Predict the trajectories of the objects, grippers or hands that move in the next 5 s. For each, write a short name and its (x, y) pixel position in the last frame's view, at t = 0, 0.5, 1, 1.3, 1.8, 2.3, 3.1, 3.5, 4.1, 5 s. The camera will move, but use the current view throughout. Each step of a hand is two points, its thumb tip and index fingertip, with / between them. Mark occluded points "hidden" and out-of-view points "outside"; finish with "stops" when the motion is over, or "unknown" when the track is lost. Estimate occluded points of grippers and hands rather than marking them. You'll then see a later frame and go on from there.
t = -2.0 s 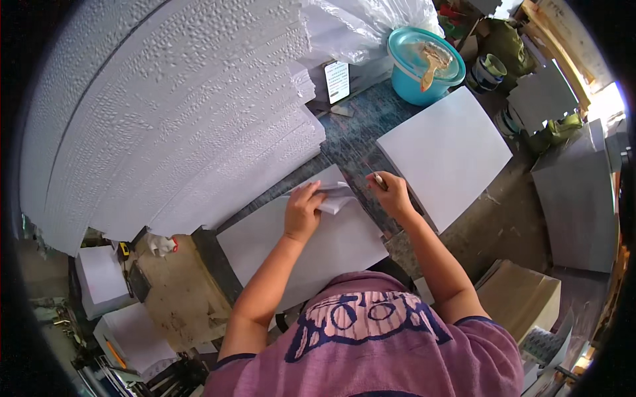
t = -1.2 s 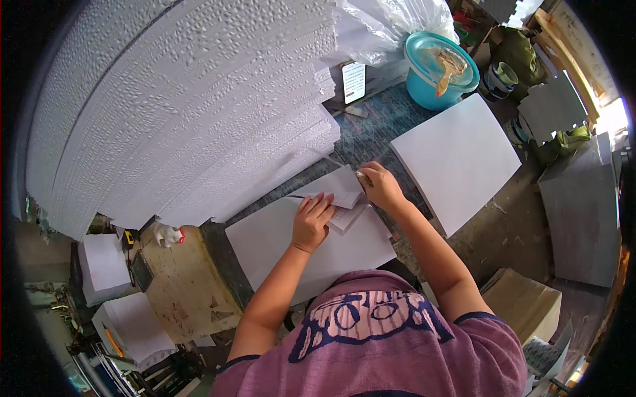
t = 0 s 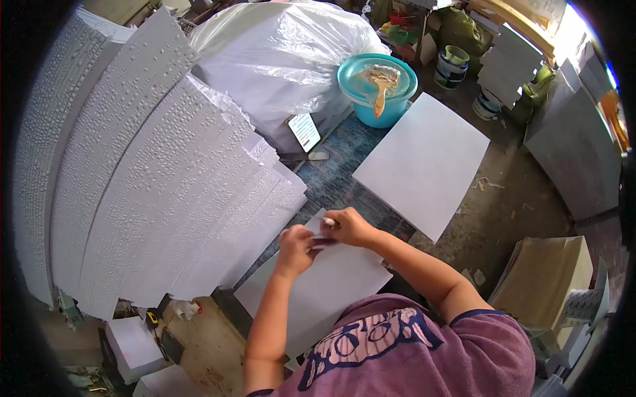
long knife: (324, 219) (340, 199) (302, 225) (316, 224) (326, 201) (342, 196) (312, 219) (299, 228) (372, 236) (408, 279)
left hand: (317, 250)/(320, 238) (321, 256)/(324, 249) (318, 273)/(315, 269) (319, 277)/(317, 272) (319, 246)/(324, 239) (318, 267)/(333, 254) (322, 289)/(326, 281) (320, 295)/(326, 284) (315, 242)/(322, 233) (320, 228)/(325, 222)
right hand: (328, 231)/(324, 223) (351, 213)/(353, 212) (331, 231)/(330, 224) (331, 242)/(332, 238) (329, 222)/(333, 218) (351, 220)/(353, 217) (330, 242)/(328, 237) (324, 254)/(318, 244) (390, 249)/(389, 245) (419, 276)/(424, 275)

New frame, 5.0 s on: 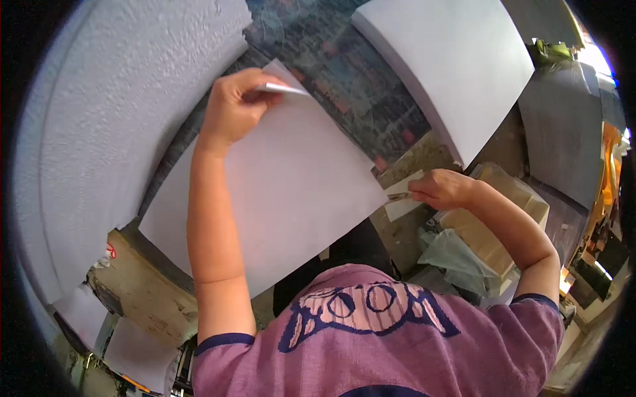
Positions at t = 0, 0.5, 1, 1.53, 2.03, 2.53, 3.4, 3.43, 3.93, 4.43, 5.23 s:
long knife: (396, 197) (393, 169) (388, 136) (394, 203) (393, 183) (391, 154) (285, 286) (280, 291) (312, 234) (359, 149) (312, 257)
batch of white paper pads: (273, 189) (259, 190) (257, 204) (263, 188) (264, 189) (278, 199) (268, 185) (268, 184) (280, 183) (280, 193) (267, 186)
left hand: (272, 98)/(283, 88) (278, 88)/(285, 78) (258, 119)/(266, 106) (268, 84)/(270, 75) (268, 83)/(272, 69) (198, 86)/(254, 55) (266, 75)/(268, 44) (267, 76)/(270, 44) (265, 78)/(255, 36) (236, 122)/(249, 101) (271, 77)/(277, 46)
right hand: (414, 198)/(419, 196) (274, 311)/(277, 307) (407, 173)/(404, 182) (399, 212)/(400, 209) (275, 300)/(269, 298) (415, 203)/(399, 209) (298, 292)/(302, 291) (290, 296)/(293, 293) (310, 298)/(311, 293) (387, 162)/(390, 168) (295, 298)/(290, 293)

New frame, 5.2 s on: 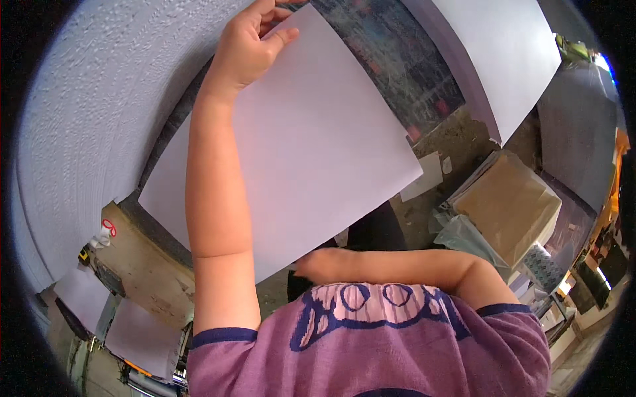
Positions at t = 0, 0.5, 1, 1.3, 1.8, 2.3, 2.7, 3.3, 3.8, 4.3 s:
long knife: (330, 235) (304, 285) (404, 141) (377, 139) (599, 114) (546, 20) (540, 14) (545, 26) (590, 134) (368, 60)
batch of white paper pads: (288, 149) (294, 153) (276, 164) (261, 169) (476, 150) (502, 23) (493, 20) (494, 23) (500, 25) (500, 25)
batch of white paper pads: hidden hidden hidden hidden hidden (334, 167) (334, 167) (334, 167) (274, 157) (276, 210)
left hand: (295, 31)/outside (289, 24)/(299, 2) (178, 152)/(151, 141) (185, 234)/(190, 230) (231, 279)/(216, 233) (447, 62)/(430, 48) (433, 62)/(416, 52) (449, 99)/(441, 87) (262, 48)/(250, 34) (280, 85)/(289, 80)
right hand: (308, 279)/(302, 274) (324, 279)/(328, 270) (401, 173)/(416, 167) (375, 199)/(377, 179) (574, 189)/(568, 155) (543, 40)/(540, 40) (536, 36)/(535, 37) (541, 42)/(539, 48) (567, 140)/(566, 140) (415, 107)/(406, 93)

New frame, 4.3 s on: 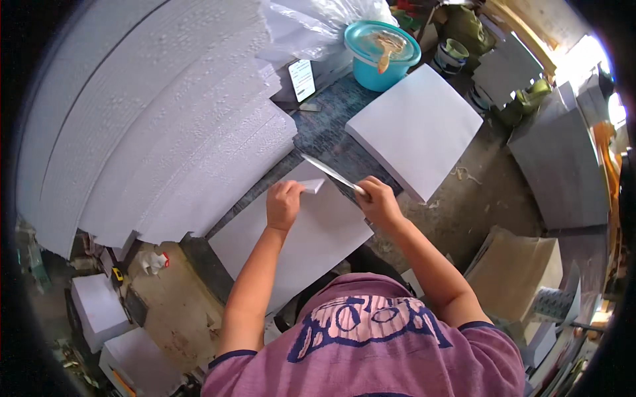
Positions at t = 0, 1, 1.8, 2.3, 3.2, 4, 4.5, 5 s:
long knife: (336, 176) (287, 192) (318, 154) (287, 179) (309, 156) (295, 179) (297, 167) (282, 183)
left hand: (299, 190)/(304, 188) (307, 223)/(310, 220) (301, 203)/(306, 191) (300, 220)/(305, 213) (306, 189)/(310, 181) (303, 217)/(303, 215) (298, 217)/(300, 216) (296, 237)/(298, 233)
right hand: (361, 194)/(356, 189) (318, 203)/(318, 192) (346, 170)/(342, 162) (316, 187)/(317, 180) (334, 168)/(336, 164) (325, 177)/(320, 172) (320, 184)/(314, 180) (311, 207)/(307, 199)

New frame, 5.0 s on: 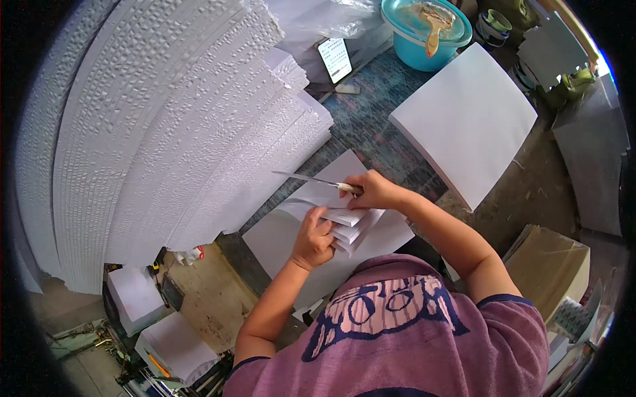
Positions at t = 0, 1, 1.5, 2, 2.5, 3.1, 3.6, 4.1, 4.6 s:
long knife: (318, 181) (430, 229) (413, 263) (412, 228) (409, 192) (380, 283) (393, 242) (404, 196) (405, 268)
batch of white paper pads: (328, 232) (332, 227) (338, 220) (339, 223) (340, 225) (340, 220) stops
left hand: (333, 238)/(336, 233) (347, 167)/(342, 160) (346, 162)/(346, 157) (346, 159)/(344, 152) (332, 179)/(334, 167) (343, 162)/(341, 155) (340, 162)/(338, 152) (324, 189)/(334, 178) (345, 162)/(342, 153)
right hand: (349, 208)/(346, 198) (437, 230)/(444, 230) (415, 269)/(421, 269) (328, 329)/(331, 327) (430, 215)/(435, 226) (388, 290)/(392, 291) (335, 330)/(336, 330) (424, 210)/(430, 223) (414, 271)/(419, 274)

